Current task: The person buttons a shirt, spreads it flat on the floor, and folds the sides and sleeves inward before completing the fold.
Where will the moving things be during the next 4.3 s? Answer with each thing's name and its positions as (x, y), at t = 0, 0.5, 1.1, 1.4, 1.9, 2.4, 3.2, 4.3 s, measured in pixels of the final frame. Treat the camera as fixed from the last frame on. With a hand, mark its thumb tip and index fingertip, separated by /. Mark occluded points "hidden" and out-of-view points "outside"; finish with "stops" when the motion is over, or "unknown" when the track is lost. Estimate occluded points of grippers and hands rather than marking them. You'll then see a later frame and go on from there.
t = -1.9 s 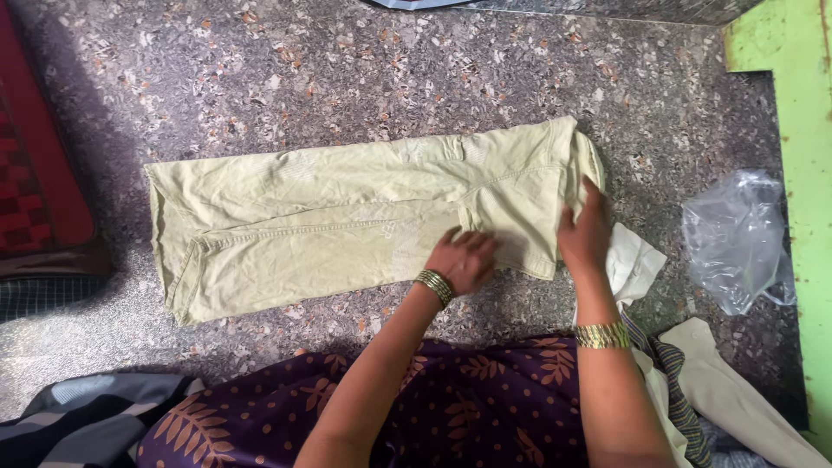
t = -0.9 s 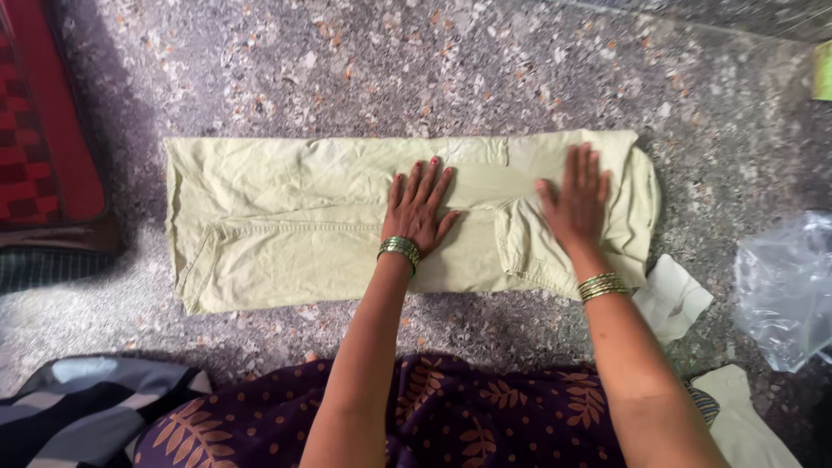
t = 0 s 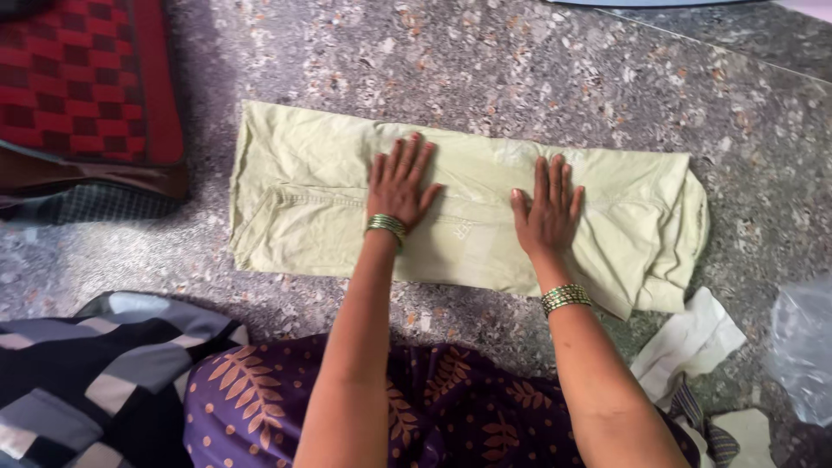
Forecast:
pale green button-up shirt: (468, 214) (468, 214) (469, 213) (476, 214) (519, 222) (522, 225) (532, 214) (531, 226)
left hand: (438, 183)/(425, 141) (300, 152)/(266, 114) (279, 177)/(231, 179) (296, 185)/(247, 160) (458, 193)/(427, 149) (404, 236)/(382, 201) (457, 266)/(458, 211) (422, 237)/(427, 187)
right hand: (513, 191)/(542, 158) (506, 194)/(533, 161) (504, 194)/(531, 161) (506, 193)/(531, 161) (510, 191)/(534, 161) (513, 186)/(543, 158) (378, 126)/(383, 115) (464, 212)/(489, 203)

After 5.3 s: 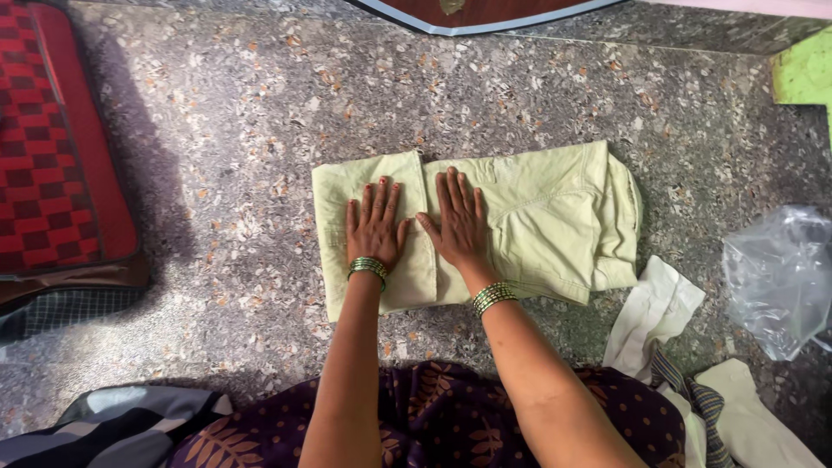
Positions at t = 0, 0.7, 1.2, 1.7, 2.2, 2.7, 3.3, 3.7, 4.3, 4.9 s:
pale green button-up shirt: (478, 230) (478, 230) (487, 227) (532, 217) (533, 218) (521, 223) (501, 244) (495, 234) (490, 268) (479, 265)
left hand: (406, 219)/(396, 182) (392, 230)/(359, 198) (358, 241)/(330, 227) (542, 255)/(516, 204) (451, 235)/(418, 226) (457, 244)/(436, 232) (471, 262)/(438, 237) (476, 246)/(443, 235) (482, 312)/(495, 292) (410, 228)/(395, 219)
right hand: (418, 215)/(441, 174) (466, 199)/(498, 158) (446, 224)/(445, 196) (569, 209)/(523, 195) (520, 216)/(542, 184) (476, 234)/(491, 202) (529, 239)/(531, 219) (520, 234)/(537, 212) (561, 243)/(544, 237) (537, 245)/(545, 239)

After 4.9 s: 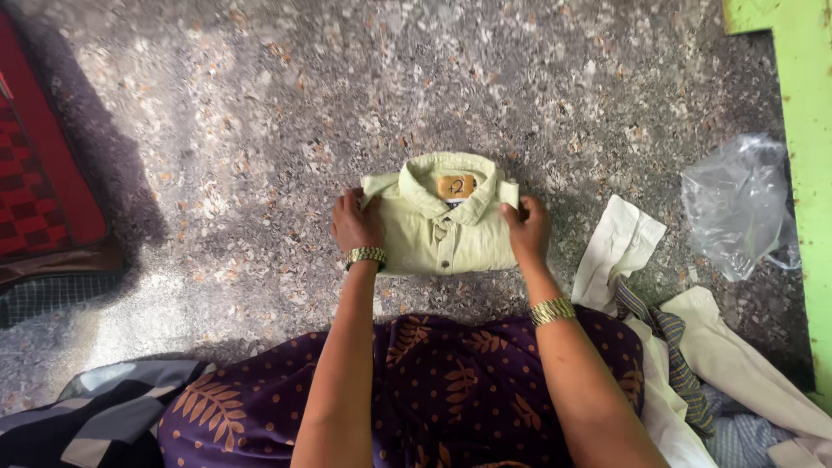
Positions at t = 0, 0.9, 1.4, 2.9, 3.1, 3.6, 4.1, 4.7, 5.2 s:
pale green button-up shirt: (439, 221) (432, 199) (431, 245) (431, 245) (431, 245) (431, 245) (431, 245) (429, 246) (422, 240)
left hand: (379, 198)/(364, 191) (439, 200)/(433, 165) (435, 238)/(429, 202) (491, 236)/(503, 189) (432, 246)/(423, 211) (418, 242)/(412, 207) (424, 228)/(416, 191) (384, 231)/(354, 200) (421, 235)/(397, 199)
right hand: (504, 205)/(512, 199) (447, 192)/(456, 159) (446, 229)/(457, 193) (464, 222)/(468, 190) (438, 240)/(440, 205) (424, 235)/(428, 200) (419, 225)/(431, 185) (473, 216)/(501, 180) (448, 221)/(468, 188)

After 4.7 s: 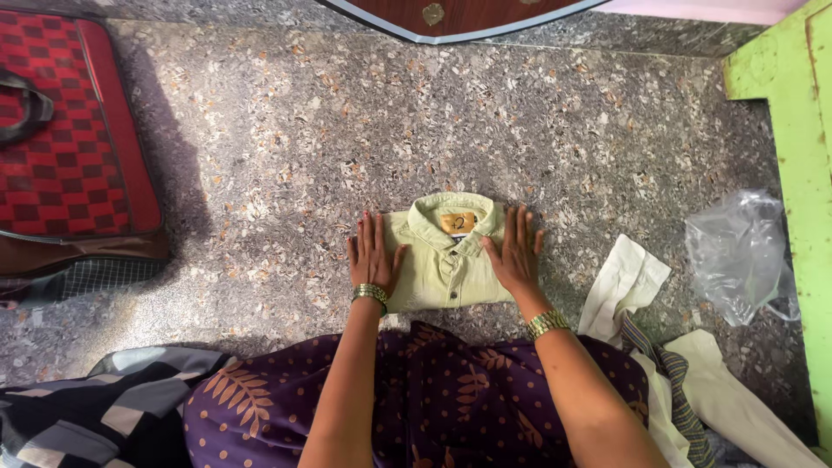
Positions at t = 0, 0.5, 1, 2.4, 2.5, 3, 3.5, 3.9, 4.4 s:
pale green button-up shirt: (449, 257) (442, 253) (440, 255) (446, 252) (444, 249) (446, 245) (446, 245) (434, 246) (423, 238)
left hand: (405, 245)/(379, 215) (438, 251)/(419, 217) (450, 272)/(441, 247) (442, 288)/(447, 276) (446, 294)/(453, 274) (463, 312)/(458, 276) (440, 290)/(418, 254) (468, 252)/(461, 217) (447, 246)/(439, 210)
right hand: (487, 237)/(514, 208) (463, 240)/(483, 212) (469, 246)/(464, 233) (454, 242)/(453, 237) (464, 240)/(459, 236) (435, 275)/(445, 236) (449, 267)/(449, 235) (475, 238)/(481, 214) (459, 222)/(472, 191)

